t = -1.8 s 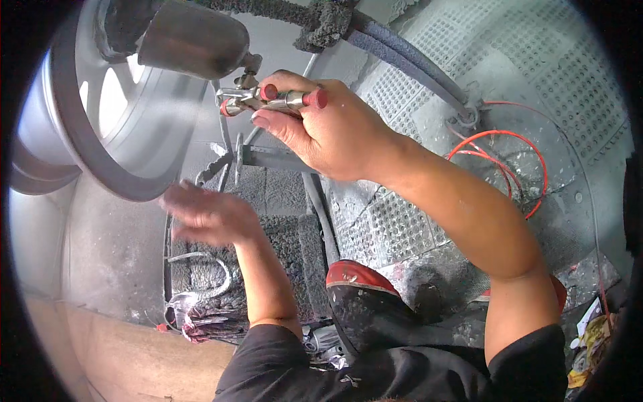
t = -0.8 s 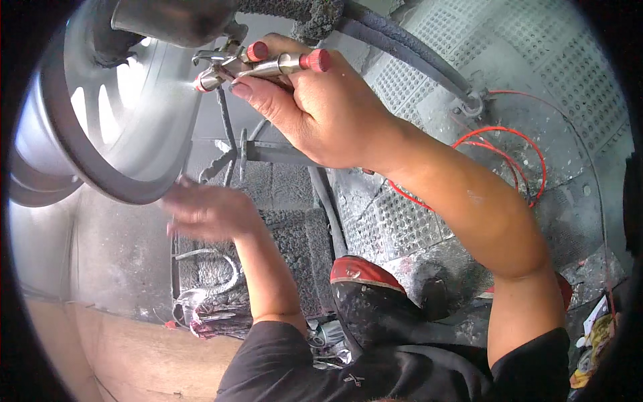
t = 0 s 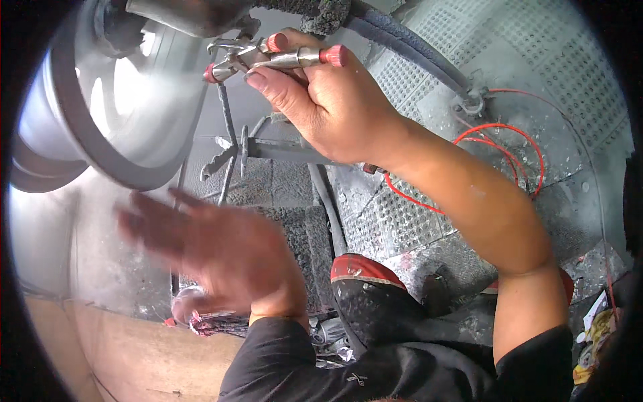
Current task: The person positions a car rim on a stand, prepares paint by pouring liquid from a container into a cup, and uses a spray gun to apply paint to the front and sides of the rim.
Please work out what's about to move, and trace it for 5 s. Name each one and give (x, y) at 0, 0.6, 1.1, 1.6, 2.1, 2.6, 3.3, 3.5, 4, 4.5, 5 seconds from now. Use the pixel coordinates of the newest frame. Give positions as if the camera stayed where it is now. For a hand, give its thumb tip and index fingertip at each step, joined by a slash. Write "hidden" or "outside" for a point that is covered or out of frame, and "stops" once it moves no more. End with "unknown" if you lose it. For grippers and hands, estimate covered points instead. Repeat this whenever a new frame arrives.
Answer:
silver alloy car rim: (102, 88) (112, 91) (110, 93) (105, 101) (104, 99) (102, 99) (103, 97) (109, 91) (101, 95) (96, 90) (100, 87)
metal spray gun with cup: (244, 50) (255, 38) (253, 41) (250, 76) (251, 67) (246, 62) (249, 56) (252, 74) (257, 66) (243, 57) (250, 49)
left hand: (167, 303)/(126, 221) (181, 320)/(129, 251) (175, 266)/(143, 201) (164, 226)/(155, 177) (175, 218)/(162, 178) (172, 217)/(159, 179) (172, 242)/(151, 190) (167, 284)/(138, 207) (167, 222)/(156, 177) (162, 226)/(151, 176) (166, 264)/(133, 202)
right hand: (250, 85)/(259, 87) (260, 71)/(257, 70) (259, 79)/(251, 78) (260, 110)/(263, 88) (260, 98)/(264, 81) (253, 94)/(258, 93) (258, 87)/(264, 88) (261, 105)/(262, 90) (265, 97)/(275, 90) (254, 92)/(253, 88) (258, 80)/(271, 87)

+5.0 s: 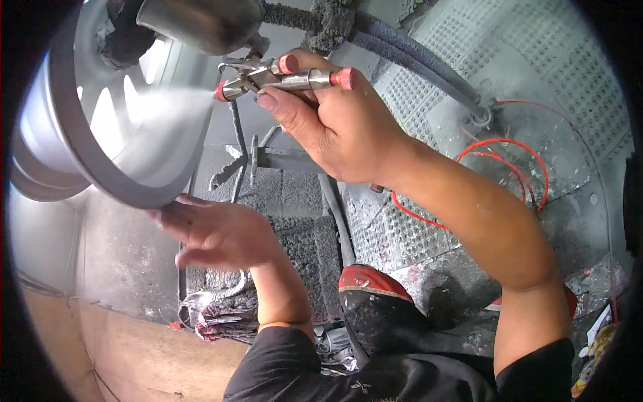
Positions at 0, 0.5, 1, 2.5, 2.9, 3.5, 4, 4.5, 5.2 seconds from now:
silver alloy car rim: (109, 100) (106, 103) (119, 78) (105, 96) (97, 114) outside (167, 24) stops
metal spray gun with cup: (256, 68) (344, 28) hidden hidden hidden hidden hidden hidden (70, 363)
left hand: (175, 275)/(143, 213) (194, 198)/(176, 189) (157, 175)/(107, 145) (242, 218)/(201, 217) (209, 229)/(194, 196) (195, 131)/(222, 109) (213, 140)/(239, 126) (229, 395)/(249, 390) unknown
right hand: (264, 101)/(278, 106) (341, 65)/(325, 62) unknown

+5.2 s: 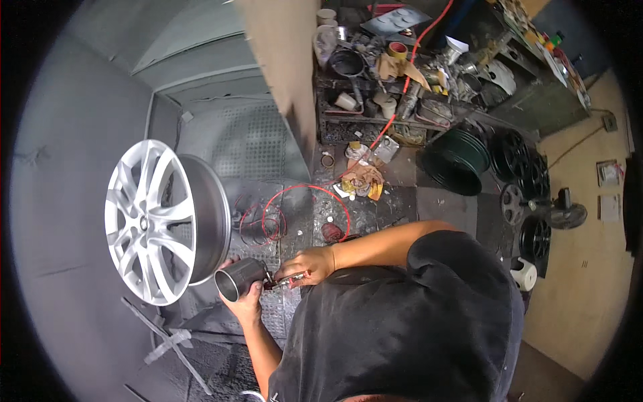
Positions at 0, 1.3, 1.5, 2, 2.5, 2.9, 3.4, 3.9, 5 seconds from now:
metal spray gun with cup: (269, 278) (261, 279) (254, 274) (142, 257) (184, 200) (189, 264) (179, 238) (159, 226) (182, 167)
left hand: (259, 286)/(228, 261) (262, 282)/(232, 271) (243, 297)/(238, 281) (224, 293)/(226, 290) (190, 278)/(192, 273) (217, 272)/(219, 271) (224, 269)/(226, 264) (230, 259)/(233, 254) (217, 276)/(217, 273)
right hand: (293, 290)/(276, 280) (285, 286)/(277, 284) (271, 281)/(254, 280) (157, 272)/(145, 257) (194, 219)/(192, 208) (206, 284)/(197, 272) (197, 261)/(182, 242) (174, 246)/(162, 229) (192, 186)/(187, 163)

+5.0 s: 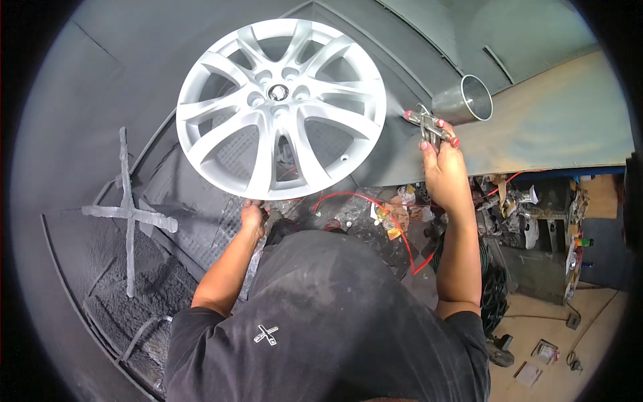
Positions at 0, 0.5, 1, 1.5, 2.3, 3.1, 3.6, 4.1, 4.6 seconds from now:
metal spray gun with cup: (432, 123) (387, 120) (436, 130) (412, 128) (422, 132) (366, 133) (406, 125) (419, 124) (367, 125)
left hand: (262, 197)/(261, 194) (270, 198)/(276, 197) (244, 189)/(250, 189) (230, 179)/(235, 178) (243, 192)/(249, 193) (262, 196)/(270, 198) (247, 194)/(254, 194) (223, 178)/(229, 178) (262, 194)/(271, 196)
right hand: (427, 144)/(435, 125) (387, 148)/(385, 130) (429, 151)/(435, 131) (408, 149)/(412, 134) (415, 153)/(423, 137) (366, 158)/(366, 137) (401, 143)/(409, 125) (414, 142)/(421, 127) (367, 152)/(366, 148)

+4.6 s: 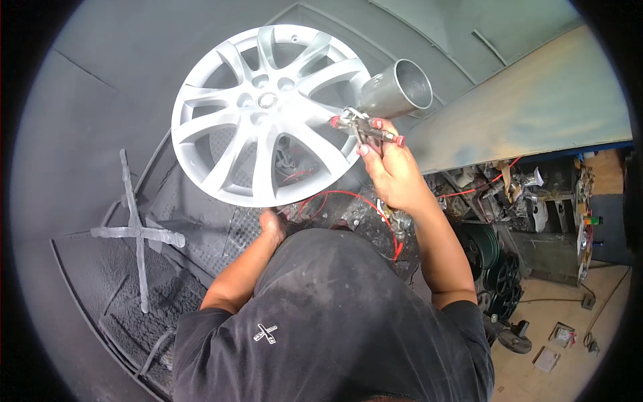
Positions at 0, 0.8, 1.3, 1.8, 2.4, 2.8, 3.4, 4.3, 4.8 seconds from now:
silver alloy car rim: (272, 115) (271, 115) (274, 116) (271, 117) (266, 120) stops
metal spray gun with cup: (364, 123) (415, 128) (391, 164) (382, 178) (292, 194) (322, 156) (323, 168) (351, 137) (319, 179)
left hand: (268, 201)/(277, 201) (217, 181)/(221, 177) (263, 200)/(275, 201) (230, 194)/(234, 191) (240, 188)/(241, 185) (249, 195)/(251, 193) (287, 205)/(291, 206) (274, 201)/(278, 196) (273, 202)/(277, 199)
right hand: (366, 149)/(365, 145) (412, 147)/(418, 132) (393, 190)/(385, 172) (390, 205)/(379, 181) (313, 215)/(294, 197) (332, 179)/(322, 161) (336, 188)/(328, 171) (354, 163)/(347, 143) (333, 203)/(324, 189)

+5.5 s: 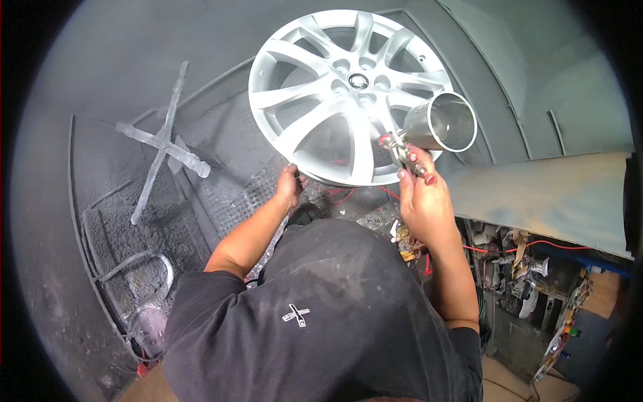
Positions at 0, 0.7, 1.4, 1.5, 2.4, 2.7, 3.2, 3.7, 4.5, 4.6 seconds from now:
silver alloy car rim: (353, 96) (352, 97) (351, 95) (350, 95) (349, 97) (347, 97) (355, 103) (355, 103) (348, 86) (346, 84)
metal spray gun with cup: (406, 151) (353, 176) (411, 140) (420, 134) (370, 161) (432, 146) (397, 157) (380, 203) outside outside
left hand: (296, 164)/(299, 163) (318, 177)/(322, 175) (300, 168)/(308, 169) (305, 171)/(313, 172) (326, 185)/(327, 184) (321, 184)/(322, 183) (327, 195)/(331, 194) (293, 255)/(299, 253) (274, 141)/(277, 141) (272, 128)/(276, 128)
right hand: (404, 172)/(405, 152) (364, 202)/(358, 182) (408, 165)/(409, 141) (411, 158)/(413, 134) (371, 188)/(369, 169) (426, 171)/(429, 153) (395, 182)/(395, 162) (391, 225)/(381, 204) (377, 13)/(376, 20) (365, 12)/(368, 21)

